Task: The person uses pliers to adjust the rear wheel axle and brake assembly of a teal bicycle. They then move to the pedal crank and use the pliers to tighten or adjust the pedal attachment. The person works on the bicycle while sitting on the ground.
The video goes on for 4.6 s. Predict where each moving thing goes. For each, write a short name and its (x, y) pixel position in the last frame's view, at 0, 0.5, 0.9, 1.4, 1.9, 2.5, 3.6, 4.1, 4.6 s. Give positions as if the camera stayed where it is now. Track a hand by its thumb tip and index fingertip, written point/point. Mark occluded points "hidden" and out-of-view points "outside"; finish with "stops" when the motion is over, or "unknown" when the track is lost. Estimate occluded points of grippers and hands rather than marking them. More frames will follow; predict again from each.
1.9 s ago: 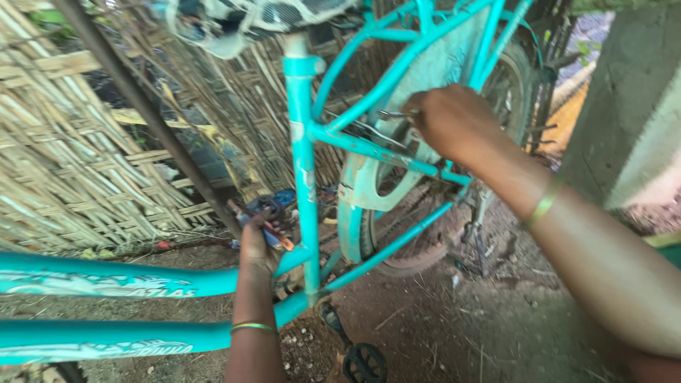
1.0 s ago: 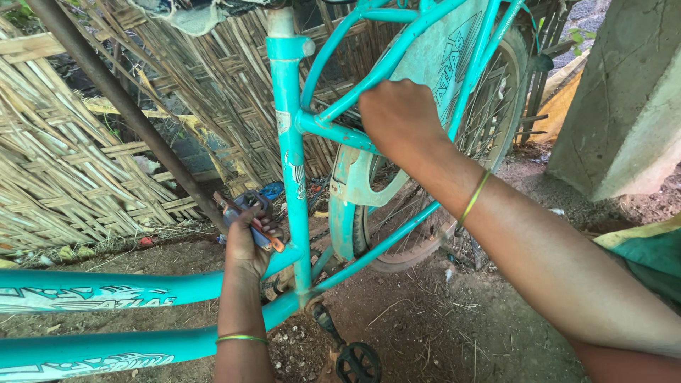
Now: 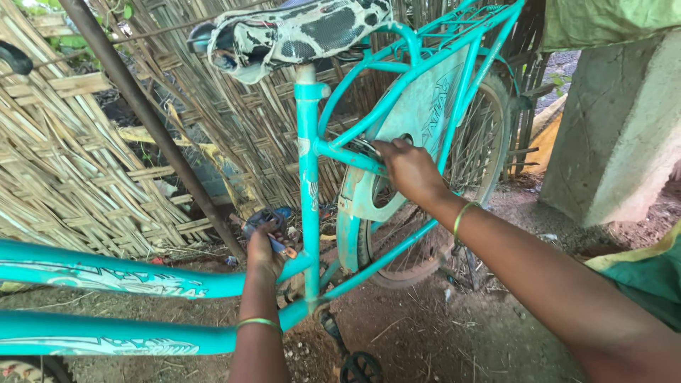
small silver wrench: (368, 148) (365, 149) (367, 144) (367, 147) (376, 151) (387, 131) (439, 124) (403, 134) (365, 145)
right hand: (387, 159)/(377, 143) (384, 162)/(372, 143) (380, 148)/(369, 139) (384, 147)/(372, 141) (388, 152)/(401, 147) (395, 135)/(404, 127) (454, 132)/(458, 129) (395, 133)/(404, 134) (391, 146)/(391, 147)

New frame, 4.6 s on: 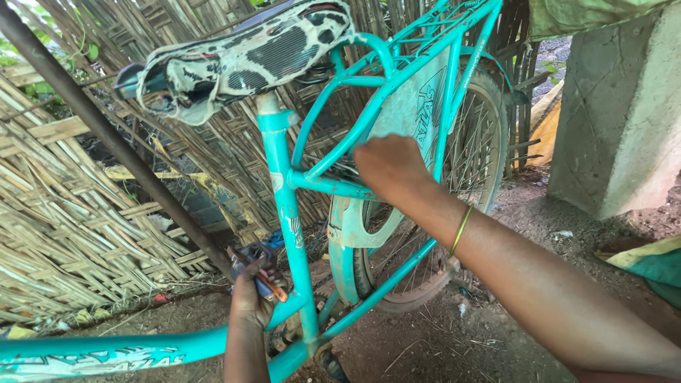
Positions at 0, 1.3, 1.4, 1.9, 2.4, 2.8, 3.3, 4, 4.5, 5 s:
pliers with orange and dark blue handles: (257, 276) (346, 253) (342, 259) (303, 261) (319, 262) (316, 254) (302, 258) (324, 252) stops
small silver wrench: (348, 167) (355, 169) (354, 169) (348, 170) (352, 164) (355, 172) (341, 173) (353, 174) (364, 172) (364, 172)
left hand: (263, 259)/(263, 266) (368, 254)/(355, 252) (362, 257)/(342, 254) (314, 280)/(298, 273) (314, 253)/(320, 239) (322, 254)/(326, 235) (305, 264)/(311, 240) (321, 239)/(322, 229) (327, 248)/(331, 232) (331, 250)/(330, 238)
right hand: (376, 167)/(376, 167) (368, 170)/(381, 160) (368, 172)/(379, 163) (362, 173)/(370, 162) (364, 166)/(370, 161) (365, 175)/(375, 170) (355, 176)/(364, 172) (368, 181)/(371, 172) (377, 178)/(383, 175) (377, 177)/(385, 173)

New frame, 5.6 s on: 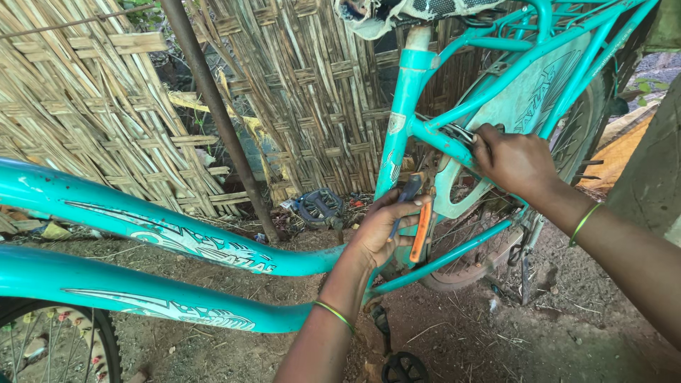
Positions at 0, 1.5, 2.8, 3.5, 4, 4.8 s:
pliers with orange and dark blue handles: (416, 211) (418, 211) (436, 201) (429, 199) (432, 206) (426, 202)
left hand: (420, 204)/(422, 193) (419, 213)/(426, 195) (434, 183)/(445, 191) (433, 175)/(434, 184) (436, 183)/(434, 188) (431, 182)/(426, 185)
right hand: (477, 142)/(484, 141) (480, 141)/(487, 140) (475, 135)/(487, 125) (476, 127)/(480, 135) (476, 141)/(482, 148) (483, 141)/(489, 140)

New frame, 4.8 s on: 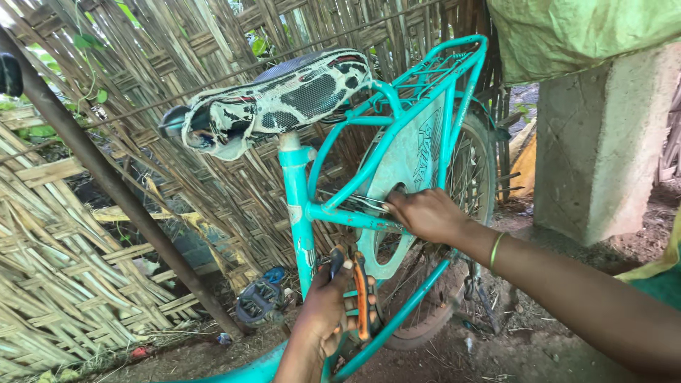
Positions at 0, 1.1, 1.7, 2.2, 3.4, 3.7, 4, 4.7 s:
small silver wrench: (373, 202) (374, 206) (373, 208) (437, 175) (415, 193) (410, 195) (406, 194) (413, 193)
right hand: (389, 208)/(396, 203) (402, 214)/(410, 215) (391, 229)/(403, 226) (466, 185)/(465, 181) (438, 195)/(424, 193) (435, 190)/(416, 192) (414, 190)/(407, 188) (424, 191)/(419, 187)

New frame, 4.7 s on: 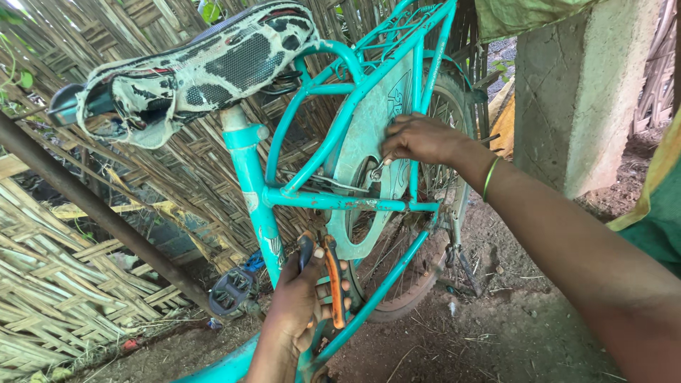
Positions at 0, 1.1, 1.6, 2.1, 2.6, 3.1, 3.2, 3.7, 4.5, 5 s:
small silver wrench: (381, 167) (419, 102) (389, 152) (383, 161) (379, 161) (365, 161) (366, 160) (362, 138) stops
right hand: (392, 164)/(387, 160) (421, 96)/(408, 103) (412, 152)/(393, 142) (395, 147)/(385, 149) (390, 142)/(375, 148) (371, 167)/(364, 163) (376, 166)/(365, 164) (368, 155)/(364, 154) (362, 155)/(358, 151) (360, 157)/(354, 153)

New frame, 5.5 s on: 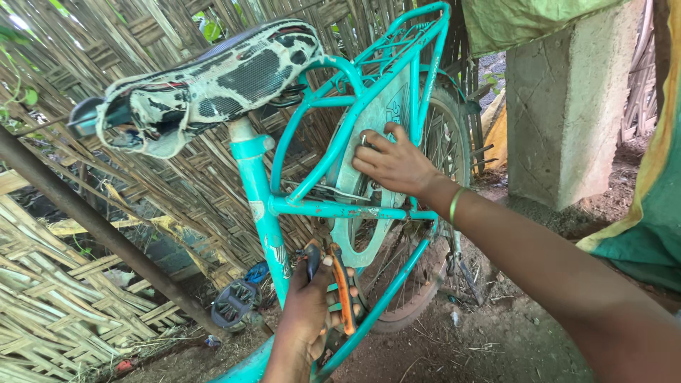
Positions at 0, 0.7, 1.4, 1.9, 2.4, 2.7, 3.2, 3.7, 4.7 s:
small silver wrench: (364, 144) (384, 186) (387, 183) (392, 198) (404, 158) (424, 132) (386, 178) (381, 174) (393, 160)
right hand: (367, 167)/(360, 162) (408, 199)/(410, 193) (417, 205)/(414, 192) (424, 219)/(425, 214) (416, 130)/(423, 130) (429, 127)/(418, 135) (409, 166)/(394, 174) (388, 168)/(386, 168) (407, 164)/(402, 165)

